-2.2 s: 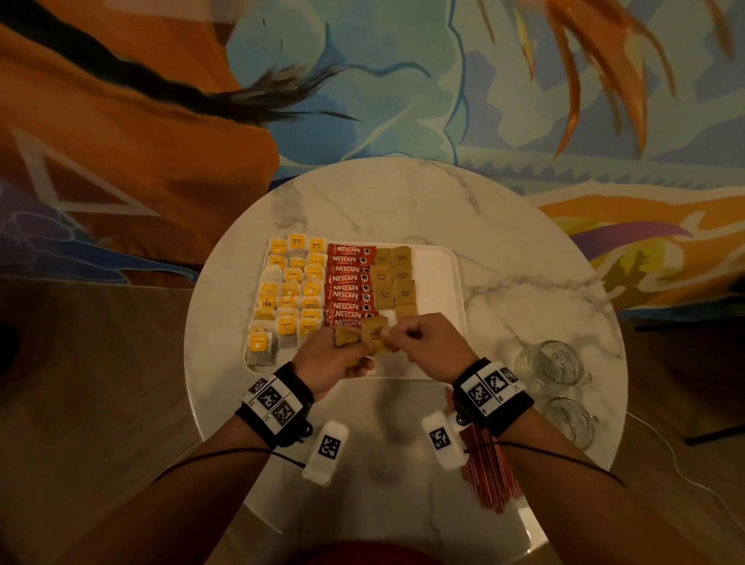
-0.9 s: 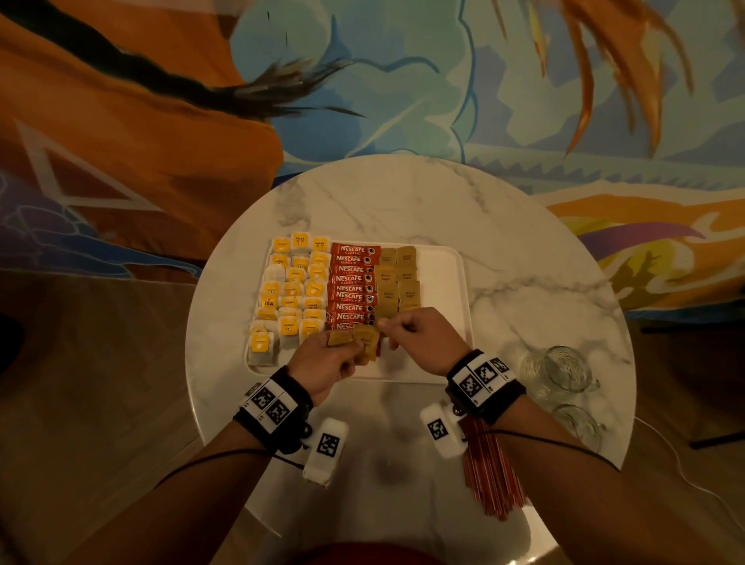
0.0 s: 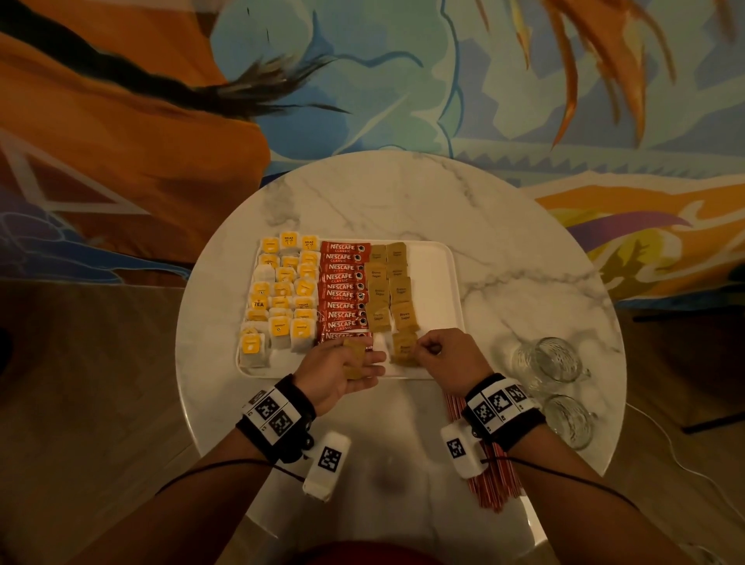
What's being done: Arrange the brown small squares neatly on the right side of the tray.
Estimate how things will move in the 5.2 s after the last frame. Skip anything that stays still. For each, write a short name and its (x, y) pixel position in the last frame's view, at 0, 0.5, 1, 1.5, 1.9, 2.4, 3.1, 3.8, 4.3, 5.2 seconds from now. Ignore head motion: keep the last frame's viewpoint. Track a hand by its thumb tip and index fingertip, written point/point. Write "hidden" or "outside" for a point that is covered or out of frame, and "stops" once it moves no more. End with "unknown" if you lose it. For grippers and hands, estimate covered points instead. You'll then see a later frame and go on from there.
brown square sugar packet: (355, 354) (350, 342) (360, 317) (361, 323) (361, 326) (360, 342) (372, 339) (377, 337) (383, 341) (384, 341)
left hand: (361, 363)/(374, 345) (359, 344)/(370, 335) (363, 331)/(383, 315) (365, 334)/(382, 321) (364, 337)/(381, 326) (372, 320)/(377, 318) (375, 323)/(394, 318) (370, 327)/(378, 328) (375, 335)/(367, 348) (382, 344)/(382, 322)
right hand: (415, 349)/(413, 356) (421, 338)/(420, 345) (414, 332)/(408, 334) (411, 337)/(417, 324) (418, 340)/(418, 319) (420, 337)/(420, 320) (380, 339)/(377, 347) (389, 333)/(388, 344) (395, 339)/(398, 353) (410, 338)/(402, 335)

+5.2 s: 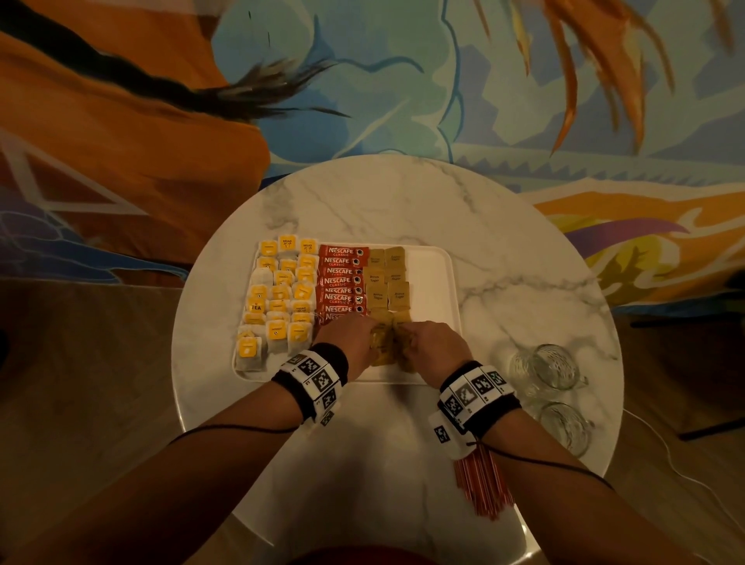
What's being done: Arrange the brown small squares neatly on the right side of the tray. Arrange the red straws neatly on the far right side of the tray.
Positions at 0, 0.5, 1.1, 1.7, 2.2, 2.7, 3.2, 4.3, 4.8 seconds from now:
bundle of red straws: (482, 474) (482, 474) (482, 474) (482, 474) (482, 474) (482, 474) (482, 474) (482, 458) (473, 459)
left hand: (380, 349)/(380, 327) (377, 351)/(384, 327) (377, 352)/(370, 339) (386, 352)/(382, 331) (390, 360)/(396, 331) (382, 357)/(378, 329) (382, 356)/(382, 331) (434, 439)/(436, 402) (434, 448)/(448, 392)
right hand: (408, 343)/(399, 340) (415, 339)/(408, 326) (408, 337)/(409, 335) (409, 341)/(409, 334) (414, 342)/(399, 327) (410, 345)/(416, 318) (413, 338)/(413, 325) (493, 418)/(483, 418) (469, 441)/(473, 439)

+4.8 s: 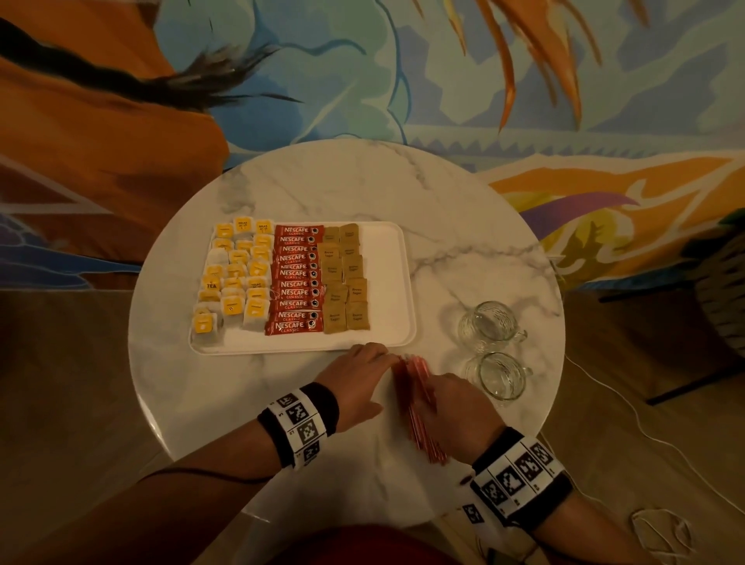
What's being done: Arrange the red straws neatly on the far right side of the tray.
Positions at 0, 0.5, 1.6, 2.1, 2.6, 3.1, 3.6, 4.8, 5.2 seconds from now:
bundle of red straws: hidden hidden hidden (337, 347) (344, 369) (353, 376) (347, 379) (323, 322) (297, 305)
bundle of red straws: (419, 409) (383, 416) (346, 388) (351, 400) (351, 400) (347, 401) (349, 391) (363, 388) (363, 388)
left hand: (385, 404)/(398, 352) (372, 411)/(371, 384) (342, 381)/(337, 378) (336, 362)/(326, 334) (340, 372)/(331, 311) (345, 381)/(333, 378) (342, 385)/(336, 373) (343, 306)/(357, 313) (283, 271)/(297, 294)
right hand: (416, 394)/(423, 393) (384, 405)/(373, 397) (356, 377)/(353, 372) (354, 356)/(349, 354) (362, 375)/(359, 365) (355, 412)/(358, 367) (357, 384)/(355, 374) (325, 345)/(317, 330) (356, 344)/(354, 348)

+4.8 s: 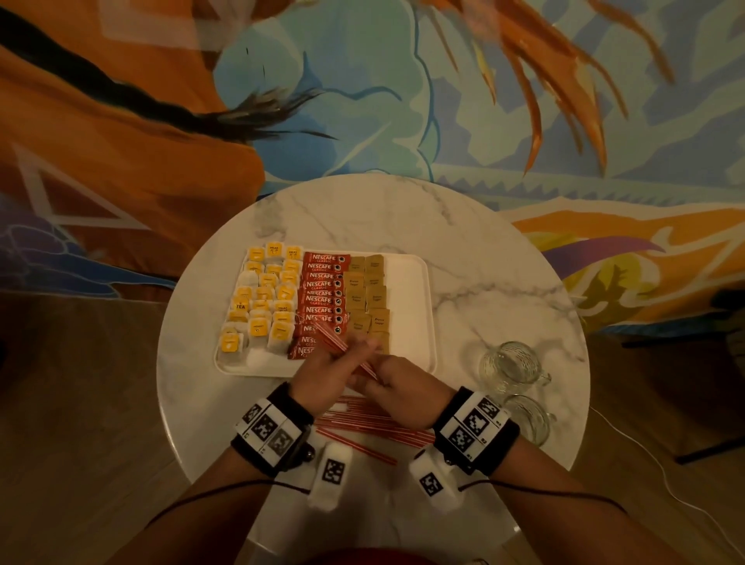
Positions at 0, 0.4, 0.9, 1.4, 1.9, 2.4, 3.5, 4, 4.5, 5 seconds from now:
bundle of red straws: (348, 352) (324, 333) (341, 322) (353, 357) (359, 380) (372, 359) (394, 282) stops
left hand: (370, 337)/(382, 345) (314, 299)/(326, 323) (349, 294)/(360, 314) (381, 347)/(375, 371) (393, 376)/(391, 388) (383, 373)/(389, 369) (395, 308)/(400, 317) (372, 285)/(372, 278) (376, 278)/(373, 268) (376, 275)/(374, 281)
right hand: (349, 375)/(341, 359) (378, 376)/(375, 379) (382, 356)/(366, 355) (386, 303)/(373, 272) (356, 332)/(342, 318) (367, 321)/(378, 332) (377, 269)/(396, 293) (384, 273)/(405, 284) (394, 273)/(409, 285) (407, 281)/(414, 289)

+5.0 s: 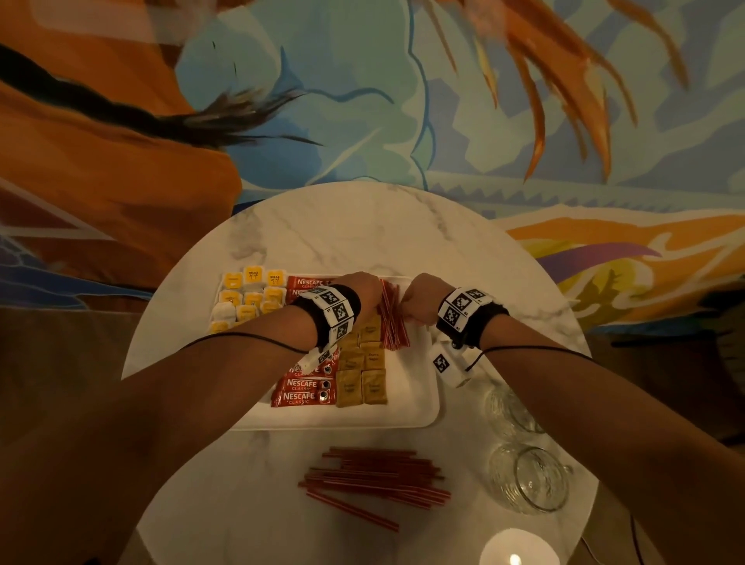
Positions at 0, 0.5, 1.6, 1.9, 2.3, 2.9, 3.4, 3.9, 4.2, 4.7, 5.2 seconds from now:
bundle of red straws: (376, 478) (376, 478) (376, 478) (373, 482) (373, 472) (369, 474) (368, 482) (372, 456) (364, 374) (343, 335) (356, 324)
left hand: (370, 304)/(368, 310) (380, 309)/(382, 303) (376, 455)/(378, 416) (361, 525)/(371, 459) (366, 483)/(364, 467) (357, 474)/(357, 457) (354, 483)/(357, 460) (365, 457)/(364, 448) (385, 382)/(373, 354) (345, 308)/(357, 334) (372, 305)/(384, 332)
right hand: (404, 310)/(411, 318) (405, 313)/(401, 312) (380, 447)/(394, 427) (364, 519)/(375, 457) (383, 483)/(382, 462) (376, 476)/(380, 461) (379, 497)/(394, 501) (379, 464)/(383, 462) (373, 407)/(375, 417) (400, 367)/(389, 376) (417, 338)/(393, 355)

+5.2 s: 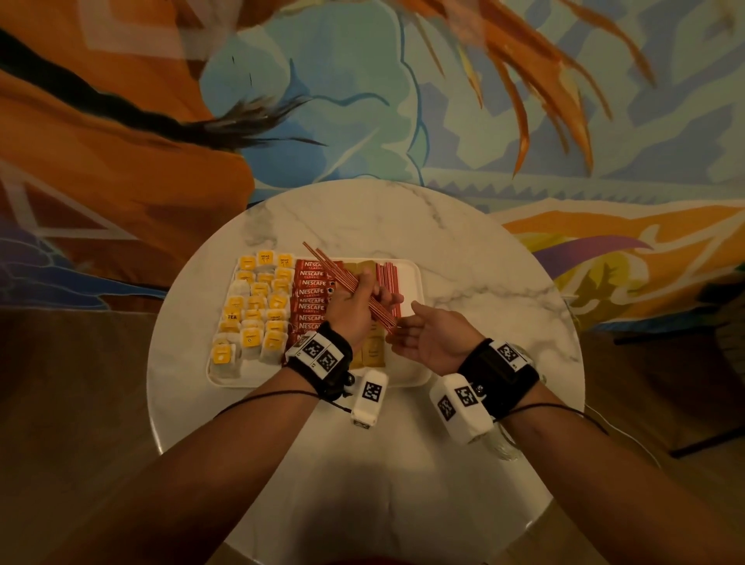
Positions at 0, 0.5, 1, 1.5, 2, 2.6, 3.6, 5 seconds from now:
bundle of red straws: (355, 290) (354, 285) (360, 318) (372, 321) (379, 292) (385, 307) (410, 277) (408, 295)
left hand: (368, 272)/(379, 294) (376, 285)/(377, 316) (386, 307)/(374, 326) (407, 320)/(395, 335) (330, 282)/(387, 319) (403, 316)/(397, 326) (401, 312)/(395, 280) (393, 323)/(392, 286)
right hand: (409, 302)/(389, 320) (404, 285)/(394, 289) (361, 281)/(357, 285) (354, 286)/(377, 298) (389, 241)/(406, 262) (378, 265)/(392, 282) (397, 264)/(418, 272) (406, 284)/(410, 282)

